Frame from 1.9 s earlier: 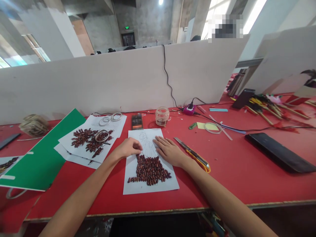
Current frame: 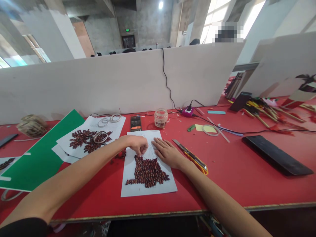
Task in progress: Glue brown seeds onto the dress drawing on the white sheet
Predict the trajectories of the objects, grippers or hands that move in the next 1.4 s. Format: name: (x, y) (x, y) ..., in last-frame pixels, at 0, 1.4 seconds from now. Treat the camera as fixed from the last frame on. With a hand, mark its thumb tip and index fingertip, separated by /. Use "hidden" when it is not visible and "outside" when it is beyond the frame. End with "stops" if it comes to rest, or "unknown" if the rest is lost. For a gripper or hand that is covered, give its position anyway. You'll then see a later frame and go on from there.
left hand: (139, 156)/(142, 155) (147, 171)/(145, 155)

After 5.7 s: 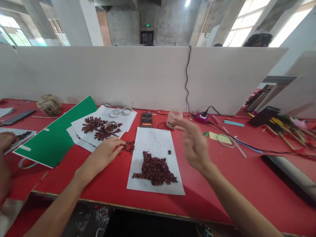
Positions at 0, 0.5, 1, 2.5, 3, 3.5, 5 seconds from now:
left hand: (122, 144)/(126, 143) (130, 148)/(131, 152) (140, 150)/(141, 152) (147, 152)/(150, 151) (148, 153)/(150, 150) (150, 149)/(151, 151) (132, 144)/(136, 142)

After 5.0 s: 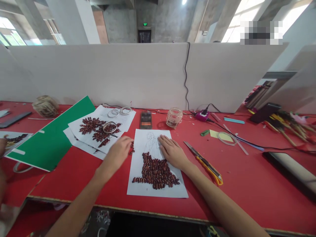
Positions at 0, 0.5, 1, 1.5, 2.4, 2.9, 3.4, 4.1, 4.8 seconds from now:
left hand: (132, 145)/(136, 142) (125, 141)/(128, 144) (149, 152)/(152, 153) (149, 154)/(154, 157) (151, 148)/(154, 150) (154, 169)/(153, 154) (150, 163)/(149, 149) (132, 144)/(134, 148) (151, 153)/(156, 152)

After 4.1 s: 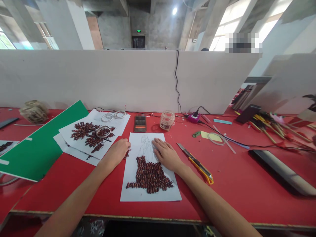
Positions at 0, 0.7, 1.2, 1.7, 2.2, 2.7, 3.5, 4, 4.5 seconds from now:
left hand: (126, 147)/(128, 152) (145, 157)/(150, 155) (145, 158)/(149, 158) (146, 161)/(151, 161) (146, 158)/(150, 159) (140, 170)/(151, 164) (127, 150)/(129, 154) (126, 152)/(129, 155) (143, 153)/(145, 156)

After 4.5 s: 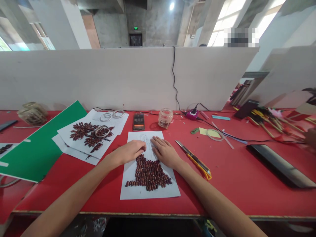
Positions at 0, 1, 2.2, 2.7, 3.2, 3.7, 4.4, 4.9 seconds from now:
brown seed: hidden hidden hidden hidden hidden (145, 143) (146, 156) (145, 155)
left hand: (142, 150)/(144, 153) (143, 155)/(144, 155) (153, 173)/(148, 153) (144, 165)/(144, 151) (111, 150)/(114, 151) (146, 142)/(142, 141) (135, 137)/(135, 138) (134, 138)/(136, 139)
right hand: (154, 148)/(150, 140) (153, 148)/(150, 140) (154, 148)/(150, 140) (152, 150)/(149, 140) (153, 149)/(149, 141) (147, 147)/(143, 141) (148, 155)/(146, 154) (150, 155)/(144, 154)

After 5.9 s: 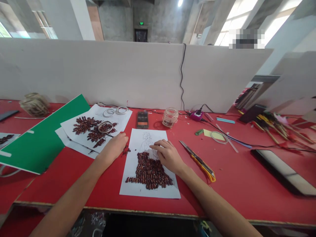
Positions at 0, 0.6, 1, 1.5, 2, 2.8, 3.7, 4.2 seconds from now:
brown seed: hidden (151, 146) (151, 146) (149, 157) (148, 159) hidden hidden hidden
left hand: (125, 143)/(126, 147) (154, 147)/(154, 148) (153, 147)/(152, 148) (140, 136)/(140, 135) (136, 134)/(137, 133) (134, 132)/(137, 133) (159, 169)/(158, 147) (126, 140)/(129, 143)
right hand: (159, 149)/(149, 147) (153, 149)/(149, 145) (155, 150)/(151, 147) (151, 158)/(149, 157) (152, 164)/(149, 161) (153, 161)/(147, 159) (159, 148)/(156, 142) (151, 146)/(150, 135)

